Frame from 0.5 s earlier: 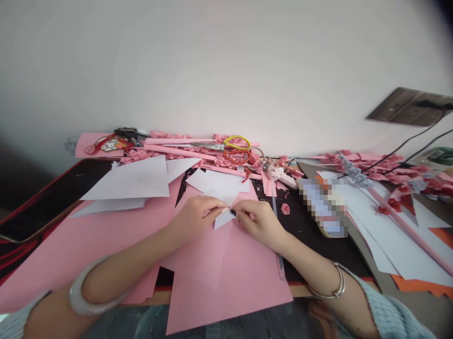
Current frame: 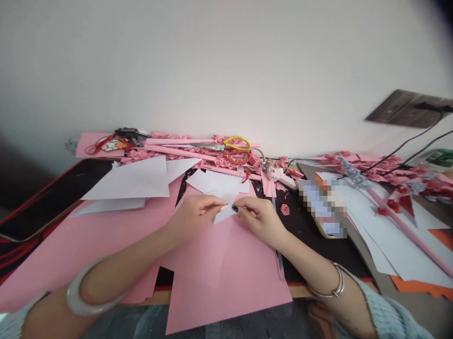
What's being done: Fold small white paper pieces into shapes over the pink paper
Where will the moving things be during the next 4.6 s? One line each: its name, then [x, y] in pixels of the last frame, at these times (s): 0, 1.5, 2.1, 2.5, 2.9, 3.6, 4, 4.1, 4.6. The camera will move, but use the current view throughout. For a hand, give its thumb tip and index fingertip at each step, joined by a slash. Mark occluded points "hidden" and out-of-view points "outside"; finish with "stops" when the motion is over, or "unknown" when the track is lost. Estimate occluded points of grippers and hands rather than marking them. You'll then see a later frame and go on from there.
small folded white paper: [226, 213] [230, 216] [228, 223] [227, 224] [227, 225] [229, 223] [228, 219] [225, 215] [227, 220]
left hand: [221, 205]/[226, 206] [222, 210]/[229, 200] [222, 218]/[221, 219] [220, 220]/[220, 223] [221, 219]/[219, 224] [219, 223]/[222, 223] [226, 233]/[227, 215] [224, 224]/[225, 217] [222, 213]/[209, 223]
right hand: [241, 208]/[235, 214] [236, 207]/[238, 213] [234, 209]/[235, 215] [233, 209]/[235, 213] [233, 210]/[235, 215] [232, 243]/[224, 212] [237, 227]/[226, 224] [237, 220]/[228, 221] [236, 205]/[245, 217]

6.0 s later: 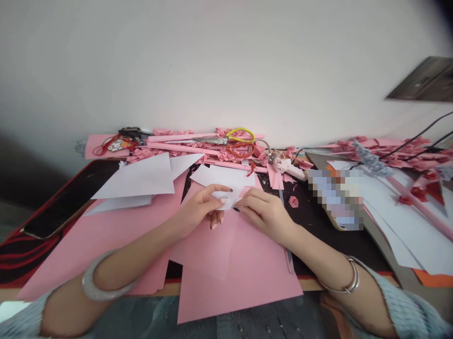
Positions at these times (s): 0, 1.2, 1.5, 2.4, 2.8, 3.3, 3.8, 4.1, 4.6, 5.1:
small folded white paper: [228, 200] [233, 219] [232, 219] [237, 212] [234, 216] [232, 221] [235, 215] [229, 205] [228, 211] [231, 208]
left hand: [225, 196]/[231, 191] [226, 214]/[228, 216] [225, 215]/[225, 219] [229, 204]/[232, 202] [231, 209]/[235, 210] [229, 208]/[231, 217] [230, 209]/[232, 214] [227, 202]/[228, 208] [225, 203]/[232, 207] [219, 199]/[228, 198]
right hand: [242, 207]/[236, 207] [238, 205]/[241, 211] [238, 206]/[241, 213] [243, 198]/[248, 209] [242, 200]/[244, 211] [238, 208]/[237, 215] [242, 198]/[240, 201] [238, 205]/[228, 195] [237, 208]/[234, 213] [243, 206]/[244, 215]

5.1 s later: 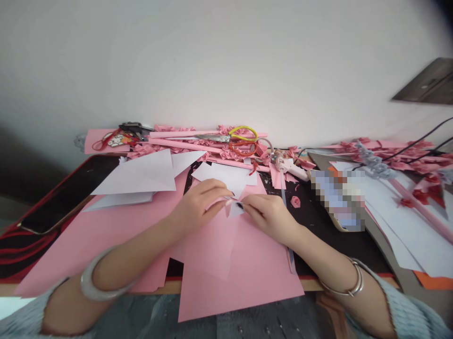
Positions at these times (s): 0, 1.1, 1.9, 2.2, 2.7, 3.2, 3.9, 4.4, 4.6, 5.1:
small folded white paper: [234, 207] [233, 207] [234, 203] [234, 200] [239, 204] [240, 221] [235, 215] stops
left hand: [223, 197]/[232, 197] [228, 202]/[234, 208] [229, 201]/[235, 205] [222, 194]/[229, 199] [228, 200]/[226, 211] [232, 211]/[222, 222] [226, 207]/[226, 211] [223, 214]/[227, 218] [223, 214]/[225, 220] [227, 212]/[230, 213]
right hand: [246, 205]/[247, 214] [245, 204]/[237, 206] [246, 204]/[240, 206] [252, 200]/[249, 209] [248, 192]/[238, 197] [242, 202]/[236, 210] [241, 200]/[244, 207] [240, 204]/[243, 209] stops

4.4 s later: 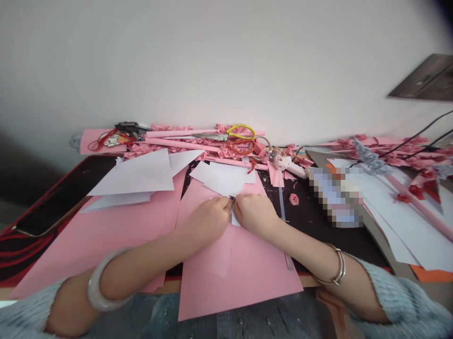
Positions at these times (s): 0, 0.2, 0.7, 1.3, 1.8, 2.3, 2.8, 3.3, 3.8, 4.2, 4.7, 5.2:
small folded white paper: [234, 214] [233, 215] [235, 212] [234, 213] [235, 212] [235, 207] [234, 206] [235, 206] [235, 206] [235, 205] stops
left hand: [222, 212]/[226, 216] [221, 212]/[224, 219] [225, 210]/[228, 212] [225, 212]/[225, 217] [227, 212]/[227, 215] [226, 214]/[232, 204] [224, 214]/[231, 202] [225, 215]/[231, 203] [224, 213]/[231, 204] [225, 214]/[231, 205] [225, 214]/[231, 204] [230, 206]/[234, 198]
right hand: [239, 202]/[242, 208] [239, 202]/[242, 208] [242, 203]/[245, 207] [242, 204]/[245, 210] [240, 204]/[244, 210] [241, 199]/[245, 205] [241, 203]/[245, 207] [242, 203]/[246, 209] [244, 208]/[246, 215] [244, 210]/[247, 215] [244, 212]/[247, 218] [251, 198]/[251, 206]

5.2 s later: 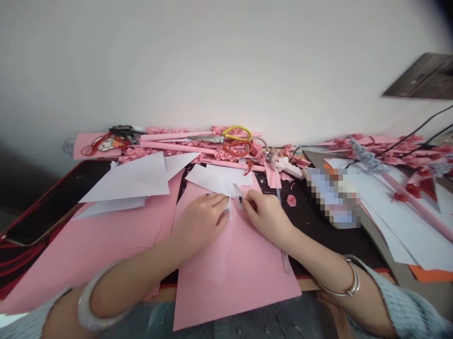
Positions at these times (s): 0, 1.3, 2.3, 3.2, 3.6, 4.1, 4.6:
small folded white paper: [229, 206] [218, 207] [227, 215] [235, 226] [237, 225] [236, 217] [252, 172]
small white paper square: [196, 175] [196, 175] [196, 175] [200, 175] [205, 182] [212, 181] [216, 180]
torn white paper strip: [238, 192] [259, 160] stops
left hand: [225, 210]/[230, 201] [222, 206]/[229, 189] [225, 204]/[234, 186] [207, 191]/[211, 187] [208, 199]/[215, 199] [205, 181]/[208, 176] [202, 180]/[213, 176]
right hand: [247, 201]/[248, 209] [261, 166]/[257, 159] [235, 209]/[230, 206] [240, 219]/[240, 220] [242, 218]/[245, 219] [241, 210]/[244, 210] [255, 177]/[261, 182]

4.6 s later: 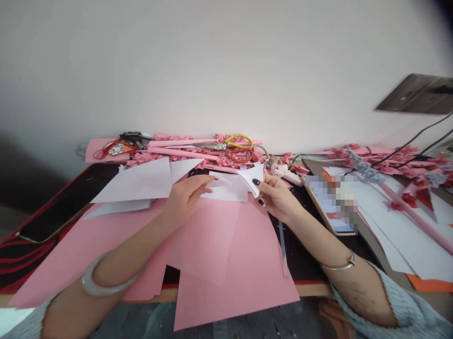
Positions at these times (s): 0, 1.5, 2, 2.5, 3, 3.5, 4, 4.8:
small folded white paper: [252, 178] [228, 206] [230, 207] [233, 209] [233, 211] [235, 216] [236, 215] [231, 213]
small white paper square: [219, 185] [226, 209] [229, 208] [231, 210] [232, 212] [234, 216] [235, 216] [231, 214]
left hand: [206, 184]/[215, 181] [223, 192]/[231, 181] [229, 201]/[235, 188] [231, 201]/[232, 218] [233, 204]/[233, 223] [232, 209]/[231, 223] [228, 209]/[217, 224] [233, 210]/[232, 217]
right hand: [255, 183]/[260, 188] [235, 205]/[242, 201] [234, 201]/[246, 211] [236, 196]/[238, 211] [236, 199]/[236, 215] [240, 203]/[246, 214] [244, 203]/[257, 213] [237, 207]/[245, 217]

